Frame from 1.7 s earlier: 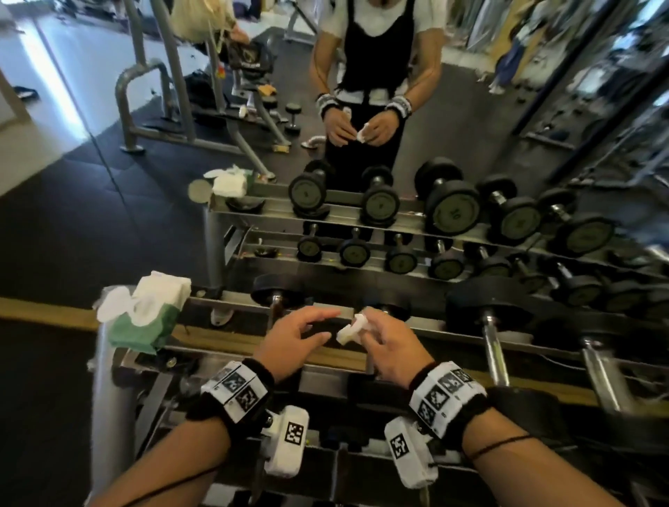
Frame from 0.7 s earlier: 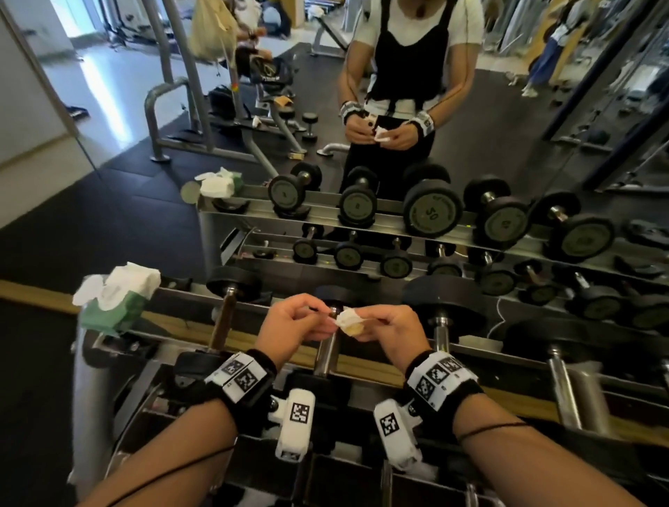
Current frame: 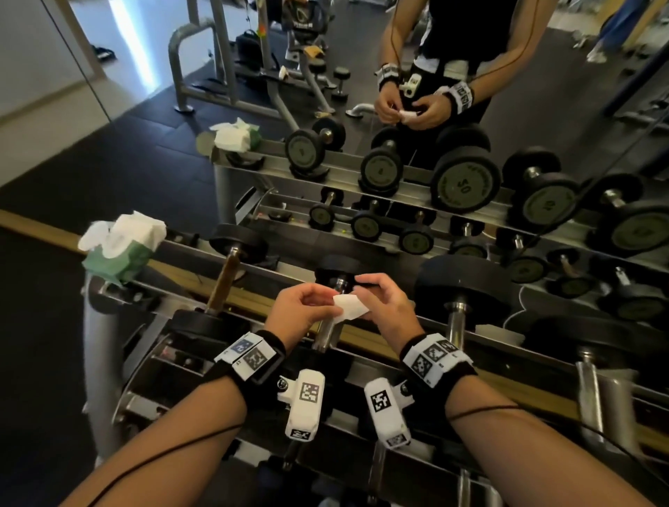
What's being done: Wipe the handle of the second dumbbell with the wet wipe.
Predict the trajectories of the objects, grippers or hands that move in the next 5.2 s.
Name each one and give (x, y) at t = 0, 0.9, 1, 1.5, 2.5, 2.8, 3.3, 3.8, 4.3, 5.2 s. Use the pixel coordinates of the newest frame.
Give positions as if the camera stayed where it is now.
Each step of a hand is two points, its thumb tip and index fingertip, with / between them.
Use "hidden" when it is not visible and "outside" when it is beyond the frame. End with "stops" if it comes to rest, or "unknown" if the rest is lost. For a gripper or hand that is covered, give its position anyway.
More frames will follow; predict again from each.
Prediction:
folded white wet wipe: (350, 306) (348, 297) (343, 288) (328, 303) (331, 322) (344, 301) (343, 285) (325, 323) (332, 292) (320, 316)
left hand: (339, 315)/(335, 299) (329, 381)/(328, 350) (325, 385)/(327, 350) (320, 384)/(326, 350) (307, 380)/(304, 346) (304, 379)/(311, 350) (316, 381)/(328, 351) (316, 385)/(326, 354) (315, 383)/(322, 354) (301, 376)/(303, 343)
right hand: (357, 292)/(356, 280) (352, 300)/(348, 293) (346, 292)/(345, 289) (332, 310)/(331, 311) (333, 326)/(327, 324) (347, 306)/(340, 302) (346, 288)/(343, 283) (333, 327)/(326, 325) (337, 296)/(331, 294) (327, 316)/(323, 317)

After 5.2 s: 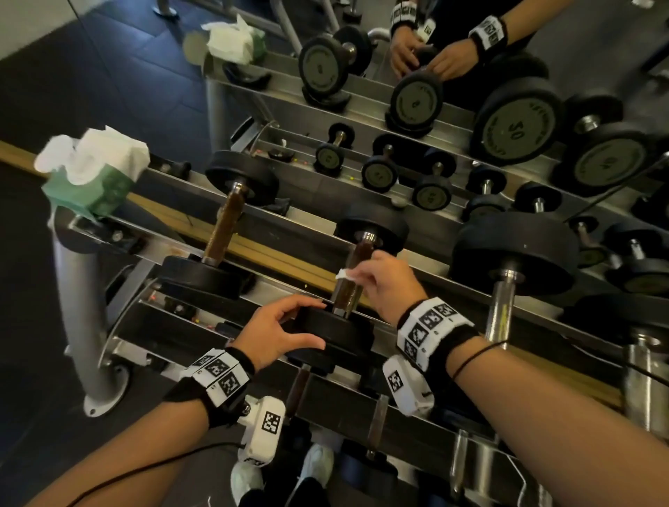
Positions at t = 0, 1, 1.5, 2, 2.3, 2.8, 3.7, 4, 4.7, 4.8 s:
folded white wet wipe: (345, 275) (385, 267) (347, 284) (391, 270) (382, 267) (385, 255) (346, 282) (362, 246) (356, 273) (367, 250)
left hand: (323, 346)/(323, 306) (336, 355)/(350, 320) (320, 350)/(322, 305) (319, 340)/(332, 311) (331, 350)/(340, 317) (336, 350)/(349, 318) (315, 347)/(316, 305) (319, 345)/(322, 303) (318, 345)/(326, 314) (320, 341)/(327, 310)
right hand: (355, 276)/(347, 276) (392, 271)/(383, 263) (354, 286)/(348, 288) (395, 274)/(388, 267) (390, 269)/(382, 263) (391, 258)/(381, 252) (351, 288)/(349, 291) (370, 251)/(358, 243) (366, 277)/(351, 269) (375, 251)/(360, 246)

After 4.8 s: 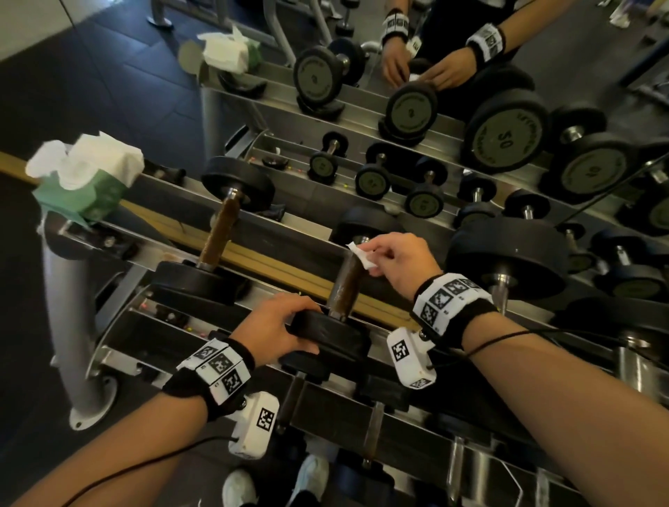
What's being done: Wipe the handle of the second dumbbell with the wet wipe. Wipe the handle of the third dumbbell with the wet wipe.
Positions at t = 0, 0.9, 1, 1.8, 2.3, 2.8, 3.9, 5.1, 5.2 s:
folded white wet wipe: (363, 255) (343, 298) (349, 296) (350, 309) (450, 288) (587, 323) (546, 337) (501, 308) (498, 322)
left hand: (316, 347)/(324, 315) (321, 356)/(331, 316) (319, 352)/(329, 309) (325, 353)/(341, 315) (333, 330)/(345, 305) (473, 354)/(483, 333) (484, 433)/(521, 366) (479, 432)/(505, 359) (478, 432)/(505, 359)
right hand: (371, 256)/(356, 251) (354, 305)/(342, 300) (358, 298)/(344, 292) (363, 314)/(344, 307) (459, 293)/(451, 290) (582, 322)/(589, 331) (532, 332)/(529, 331) (506, 313)/(501, 312) (503, 327)/(498, 326)

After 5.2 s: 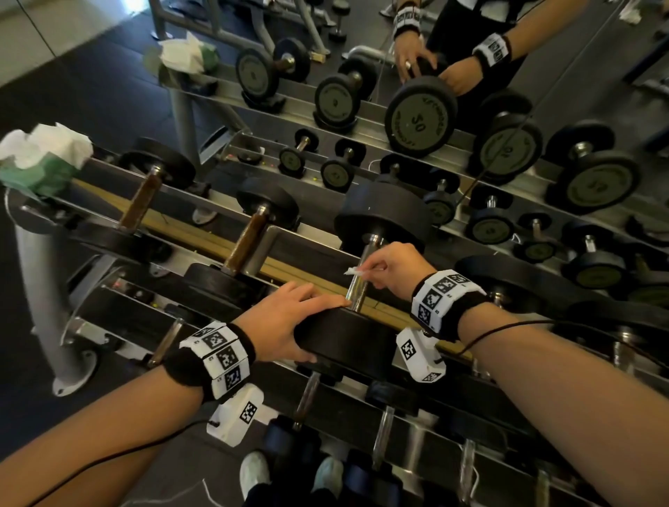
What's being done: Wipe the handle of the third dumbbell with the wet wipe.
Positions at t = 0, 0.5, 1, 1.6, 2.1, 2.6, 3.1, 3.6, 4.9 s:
folded white wet wipe: (354, 272) (372, 260) (353, 300) (361, 293) (397, 284) (416, 301) (400, 281) (356, 268) (376, 276)
left hand: (317, 359)/(344, 298) (317, 358)/(344, 300) (317, 360)/(342, 301) (314, 360)/(343, 302) (367, 375)/(397, 319) (365, 375)/(387, 327) (357, 385)/(380, 327) (359, 385)/(373, 324) (353, 387)/(371, 324)
right hand: (356, 275)/(357, 276) (378, 267)/(367, 260) (360, 305)/(353, 300) (369, 302)/(368, 301) (401, 292)/(404, 291) (421, 311)/(422, 308) (400, 287)/(404, 287) (365, 275)/(359, 270) (373, 278)/(378, 277)

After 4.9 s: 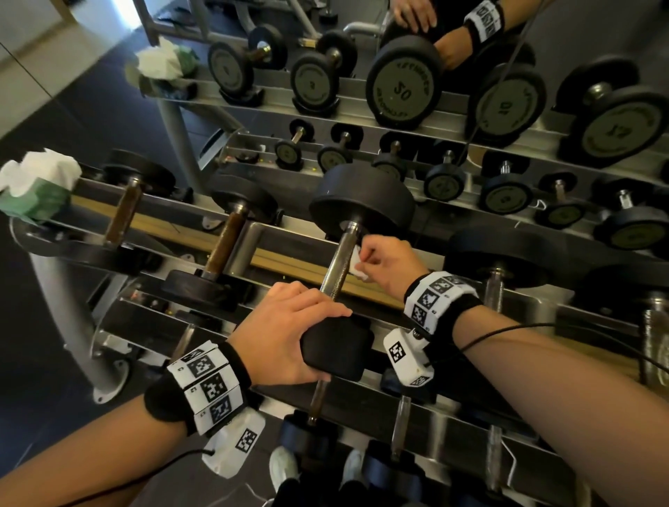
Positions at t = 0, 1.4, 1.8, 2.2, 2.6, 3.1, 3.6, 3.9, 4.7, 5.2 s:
folded white wet wipe: (358, 263) (361, 299) (376, 308) (383, 308) (378, 310) (370, 308) (392, 320) (379, 300) (328, 288) (338, 256)
left hand: (330, 385)/(347, 316) (297, 374)/(303, 301) (294, 369)/(296, 310) (292, 368)/(297, 313) (292, 370)/(299, 308) (294, 369)/(296, 309) (293, 368)/(297, 309) (289, 369)/(296, 310) (306, 358)/(301, 310) (304, 358)/(301, 310)
right hand: (356, 266)/(357, 264) (361, 301)/(364, 297) (377, 312)/(379, 308) (381, 312)/(383, 304) (377, 313)/(375, 307) (369, 314)/(365, 313) (390, 325)/(388, 313) (378, 303)/(375, 298) (335, 290)/(329, 293) (345, 255)/(338, 255)

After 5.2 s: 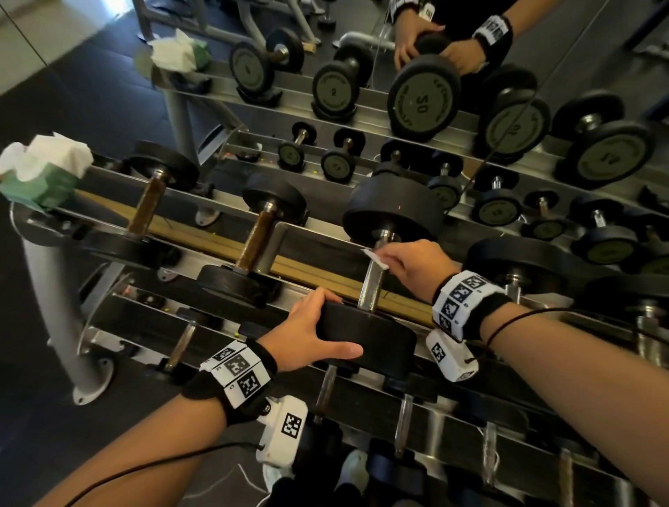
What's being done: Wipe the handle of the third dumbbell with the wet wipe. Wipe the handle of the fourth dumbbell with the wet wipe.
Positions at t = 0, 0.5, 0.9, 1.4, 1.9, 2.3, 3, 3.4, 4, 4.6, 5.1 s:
folded white wet wipe: (375, 258) (428, 276) (481, 294) (583, 322) (538, 318) (521, 290) (509, 298) (512, 331) (517, 358) (510, 351) (517, 296)
left hand: (356, 353)/(344, 308) (359, 354)/(343, 312) (365, 349)/(353, 309) (495, 355)/(494, 326) (531, 403)/(516, 371) (522, 397)/(512, 367) (526, 396)/(516, 367) (528, 396)/(518, 367) (527, 397)/(518, 369) (532, 399)/(521, 371) (527, 397)/(520, 373)
right hand: (384, 257)/(374, 257) (388, 305)/(372, 308) (487, 296)/(479, 295) (586, 329)/(580, 322) (544, 322)/(532, 312) (533, 294)/(517, 287) (534, 307)/(502, 294) (527, 328)/(506, 325) (536, 354)/(513, 355) (528, 354)/(506, 351) (527, 314)/(517, 303)

